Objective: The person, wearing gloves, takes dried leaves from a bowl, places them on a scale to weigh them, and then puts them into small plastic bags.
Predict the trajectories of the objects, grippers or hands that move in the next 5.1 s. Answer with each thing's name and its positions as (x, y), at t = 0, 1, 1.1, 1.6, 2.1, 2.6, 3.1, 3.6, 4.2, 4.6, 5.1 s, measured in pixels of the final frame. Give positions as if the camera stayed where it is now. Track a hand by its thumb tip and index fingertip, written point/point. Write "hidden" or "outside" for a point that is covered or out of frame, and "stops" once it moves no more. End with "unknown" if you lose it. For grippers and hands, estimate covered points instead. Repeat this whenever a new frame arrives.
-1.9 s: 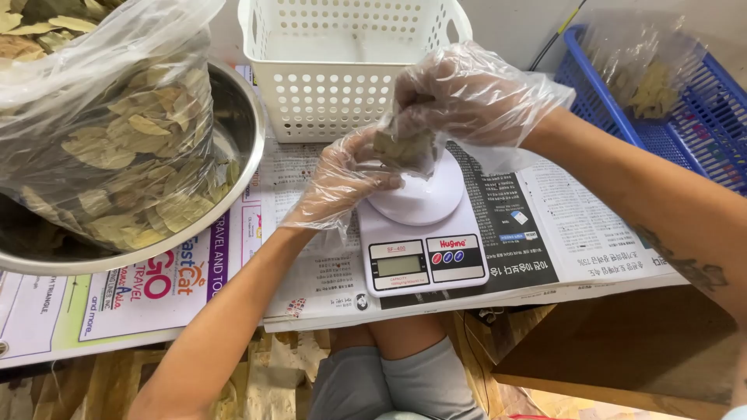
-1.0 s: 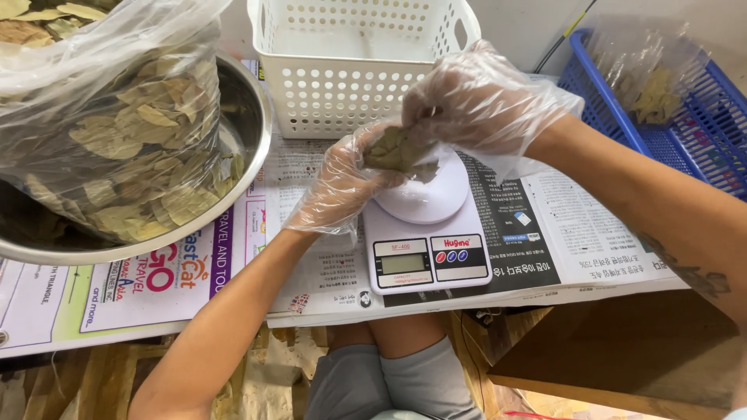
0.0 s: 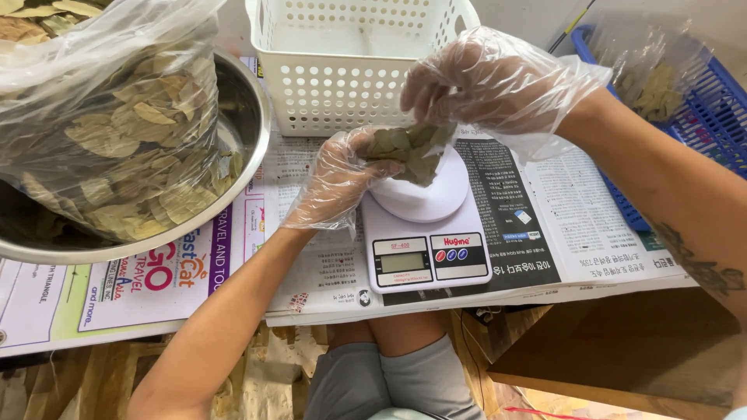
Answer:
small clear bag filled with dried leaves: (409, 149) (409, 136) (408, 135) (429, 145) (544, 153) outside outside (723, 89) (732, 82) (719, 80) (706, 81)
left hand: (402, 171)/(407, 132) (396, 160)/(395, 124) (397, 157)/(396, 127) (406, 163)/(405, 137) (504, 160)/(493, 148) outside (706, 100)/outside (691, 59)/(711, 60) (705, 61)/outside (695, 84)/(739, 42) (703, 87)/outside
right hand: (431, 117)/(408, 113) (433, 50)/(428, 49) (451, 57)/(443, 42) (450, 133)/(443, 130) (608, 129)/(607, 47) outside outside (718, 106)/(737, 89) (683, 125)/(680, 129) (661, 130)/(671, 107) (677, 123)/(675, 125)

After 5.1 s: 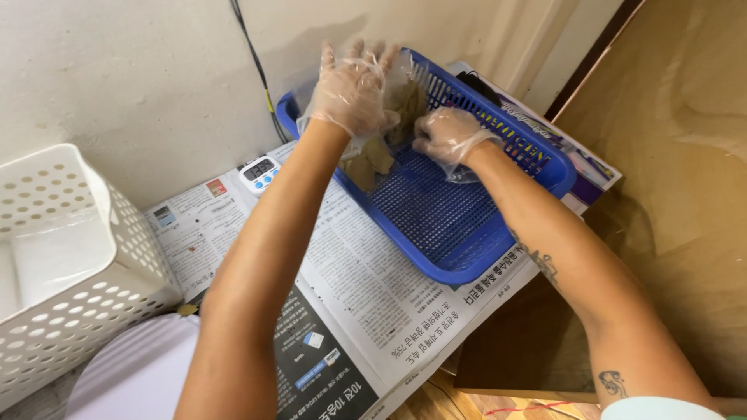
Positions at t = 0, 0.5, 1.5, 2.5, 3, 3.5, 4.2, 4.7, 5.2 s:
small clear bag filled with dried leaves: (407, 103) (386, 109) (357, 146) stops
left hand: (402, 115)/(396, 43) (315, 139)/(311, 67) outside outside outside outside (27, 392)/(34, 402) outside outside
right hand: (415, 143)/(421, 140) (382, 185)/(388, 166) (37, 244)/(48, 233) outside outside outside outside outside outside

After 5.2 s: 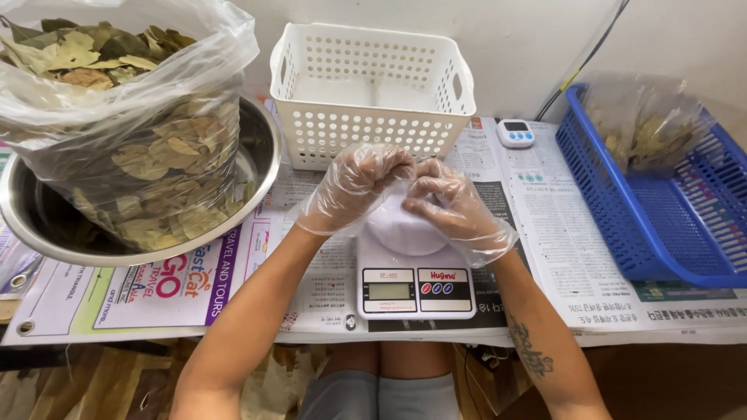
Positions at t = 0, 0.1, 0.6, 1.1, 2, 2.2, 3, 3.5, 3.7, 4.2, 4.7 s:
small clear plastic bag: (399, 203) (405, 196) (416, 193) (403, 197) (424, 197) (420, 201) (417, 194) (198, 167) (131, 131) (149, 200) (162, 192)
left hand: (406, 166)/(410, 168) (402, 161)/(407, 157) (422, 158)/(409, 168) (414, 151)/(394, 166) (402, 201)/(436, 176) (415, 204)/(449, 177) (379, 222)/(442, 167) (208, 169)/(142, 87) (142, 162)/(63, 63) (161, 221)/(131, 146) (172, 227)/(145, 158)
right hand: (400, 207)/(409, 209) (412, 187)/(414, 201) (446, 159)/(443, 162) (417, 177)/(421, 171) (480, 150)/(403, 160) (482, 149)/(411, 153) (482, 162)/(385, 164) (307, 80)/(289, 86) (182, 19)/(165, 27) (87, 123)/(93, 66) (95, 94)/(73, 99)

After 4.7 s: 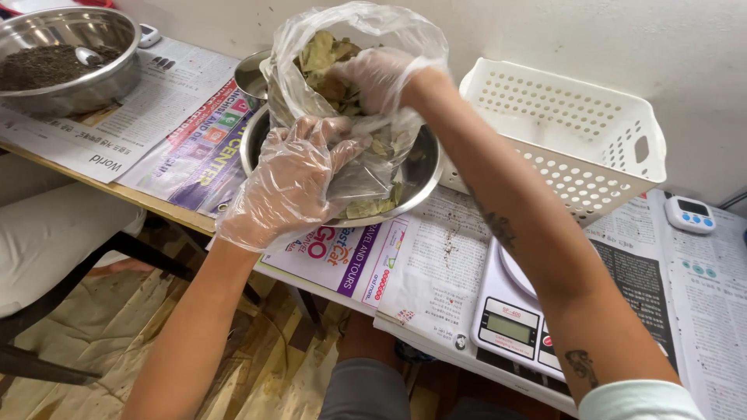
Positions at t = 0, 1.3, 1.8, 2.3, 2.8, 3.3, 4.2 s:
small clear plastic bag: (362, 173) (350, 168) (361, 186) (410, 196) (525, 188) (530, 236) (523, 214)
handful of dried bay leaves: (336, 84) (365, 52) (374, 21) (463, 11) (562, 242) (559, 258) (563, 265)
left hand: (360, 202)/(359, 144) (340, 190)/(347, 125) (351, 200)/(361, 139) (422, 221)/(428, 151) (541, 216)/(526, 146) (540, 268)/(546, 206) (531, 233)/(538, 187)
right hand: (344, 89)/(323, 88) (373, 57)/(368, 50) (391, 21)/(386, 28) outside (594, 247)/(594, 228) (564, 288)/(576, 234) (561, 356)/(554, 350)

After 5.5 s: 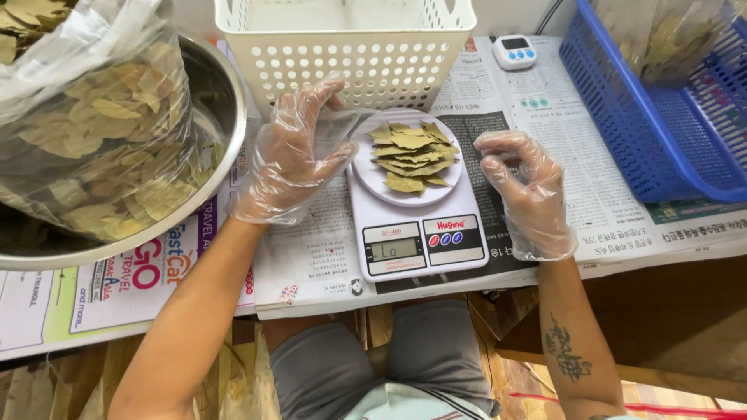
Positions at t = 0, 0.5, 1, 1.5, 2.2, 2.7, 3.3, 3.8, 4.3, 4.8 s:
left hand: (356, 144)/(340, 84) (357, 149)/(341, 81) (360, 146)/(338, 80) (362, 151)/(331, 75) (365, 154)/(339, 80) (366, 152)/(342, 82) (364, 150)/(339, 79) (361, 156)/(331, 76) (353, 149)/(322, 73) (352, 150)/(322, 71)
right hand: (479, 159)/(477, 145) (447, 131)/(441, 120) (388, 155)/(389, 130) (399, 138)/(401, 124) (473, 243)/(472, 236) (443, 275)/(459, 238) (415, 285)/(437, 239) (445, 240)/(455, 225) (443, 136)/(433, 118) (405, 152)/(383, 119)

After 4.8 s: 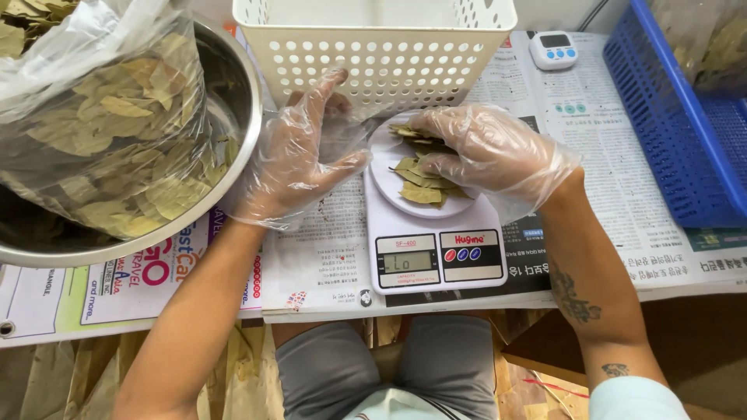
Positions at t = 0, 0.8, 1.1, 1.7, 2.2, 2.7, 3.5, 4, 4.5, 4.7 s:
small clear plastic bag: (347, 132) (355, 132) (350, 130) (351, 131) (345, 127) (346, 127) (349, 131) (354, 138) (355, 141) (355, 147)
handful of dried bay leaves: (425, 157) (426, 96) (428, 106) (443, 98) (422, 60) (392, 98) (400, 106) (401, 104) (378, 119) (376, 131)
left hand: (369, 159)/(342, 70) (375, 157)/(340, 77) (369, 160)/(349, 76) (364, 152)/(347, 72) (373, 155)/(335, 61) (372, 156)/(330, 58) (370, 160)/(351, 77) (375, 172)/(363, 80) (378, 173)/(367, 79) (382, 174)/(374, 86)
right hand: (424, 161)/(403, 122) (442, 102)/(430, 77) (436, 120)/(417, 98) (456, 111)/(454, 77) (425, 42)/(423, 32) (443, 59)/(389, 73) (447, 67)/(412, 88) (454, 68)/(409, 79) (434, 105)/(398, 98) (387, 128)/(384, 117)

